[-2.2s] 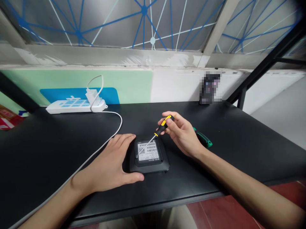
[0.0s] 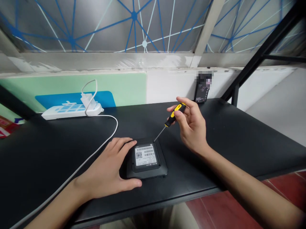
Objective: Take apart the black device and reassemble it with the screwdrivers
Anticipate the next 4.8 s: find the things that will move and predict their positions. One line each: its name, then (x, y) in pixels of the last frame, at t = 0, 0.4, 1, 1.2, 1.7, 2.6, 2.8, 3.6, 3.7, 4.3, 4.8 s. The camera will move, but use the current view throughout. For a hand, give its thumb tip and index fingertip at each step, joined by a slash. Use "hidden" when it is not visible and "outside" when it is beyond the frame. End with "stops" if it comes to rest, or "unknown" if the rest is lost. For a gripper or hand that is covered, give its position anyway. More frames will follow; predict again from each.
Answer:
yellow and black screwdriver: (168, 123) (166, 118) (169, 120) (170, 118) (171, 118) (170, 117) (171, 117) (173, 126) (173, 126) (175, 125) (173, 127)
black device with white label: (146, 158) (150, 154) (151, 151) (152, 151) (152, 151) (152, 151) (152, 151) (150, 147) stops
left hand: (138, 180)/(137, 144) (144, 173)/(142, 143) (146, 169)/(144, 140) (146, 170)/(144, 141) (147, 171)/(144, 140) (147, 171)/(143, 139) (147, 171)/(143, 139) (145, 164)/(142, 136) stops
right hand: (175, 111)/(177, 100) (175, 103)/(170, 93) (182, 103)/(174, 97) (178, 105)/(176, 95) (176, 104)/(177, 95) (175, 106)/(178, 94) (183, 104)/(178, 93) (176, 108)/(177, 97) (175, 110)/(176, 98) stops

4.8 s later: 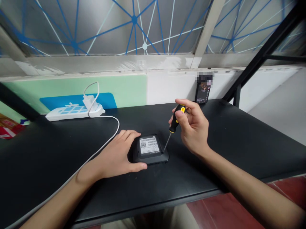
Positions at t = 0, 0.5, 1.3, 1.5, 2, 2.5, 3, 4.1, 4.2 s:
yellow and black screwdriver: (173, 128) (171, 130) (172, 132) (171, 131) (170, 130) (171, 129) (172, 130) (157, 131) (155, 131)
right hand: (176, 112)/(176, 102) (175, 113)/(175, 103) (176, 116)/(173, 106) (182, 112)/(173, 103) (179, 112)/(172, 102) (174, 113)/(174, 103) (173, 113)/(173, 105) (165, 121)/(167, 109) (164, 123)/(167, 109)

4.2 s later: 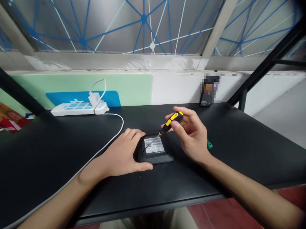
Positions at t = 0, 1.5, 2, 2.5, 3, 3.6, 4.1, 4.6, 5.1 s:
yellow and black screwdriver: (163, 131) (158, 134) (161, 134) (162, 134) (162, 133) (161, 133) (161, 133) (164, 132) (180, 117)
right hand: (172, 123)/(175, 109) (169, 129)/(171, 111) (171, 127)/(170, 110) (177, 124)/(170, 110) (178, 124)/(172, 108) (176, 124)/(172, 107) (173, 127)/(171, 111) (173, 126)/(181, 105) (186, 108)/(195, 98)

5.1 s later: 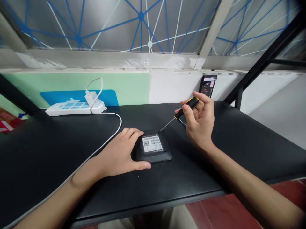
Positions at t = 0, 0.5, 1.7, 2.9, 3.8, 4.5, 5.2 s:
yellow and black screwdriver: (178, 115) (175, 116) (176, 116) (176, 116) (179, 115) (175, 126) (177, 127)
right hand: (184, 106)/(192, 96) (179, 110)/(187, 98) (184, 106)/(186, 98) (188, 104)/(187, 96) (185, 105)/(192, 92) (177, 112)/(181, 100) (186, 111)/(183, 103)

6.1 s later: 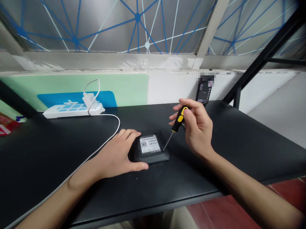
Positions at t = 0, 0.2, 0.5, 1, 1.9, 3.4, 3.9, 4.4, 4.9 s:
yellow and black screwdriver: (175, 128) (176, 129) (176, 128) (176, 129) (159, 128) (154, 134) (155, 135) (155, 133) (157, 133)
right hand: (185, 110)/(181, 102) (190, 108)/(181, 103) (187, 109)/(182, 101) (189, 110)/(181, 103) (172, 119)/(178, 106) (166, 127)/(166, 114) (167, 127)/(165, 115) (171, 125)/(167, 111) (174, 123)/(167, 109)

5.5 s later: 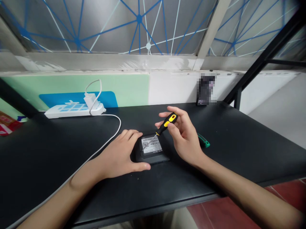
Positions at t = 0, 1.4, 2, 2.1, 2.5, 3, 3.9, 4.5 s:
yellow and black screwdriver: (159, 131) (180, 143) stops
green and black screwdriver: (201, 139) hidden (202, 125) (209, 119) (202, 143) (199, 143) (184, 136) hidden
left hand: (150, 166)/(145, 137) (145, 163)/(140, 134) stops
right hand: (169, 124)/(168, 110) (179, 121)/(180, 119) (208, 131)/(210, 132) (217, 127)/(218, 124) (217, 145)/(210, 137) (215, 143)/(207, 136) (195, 133)/(187, 130) unknown

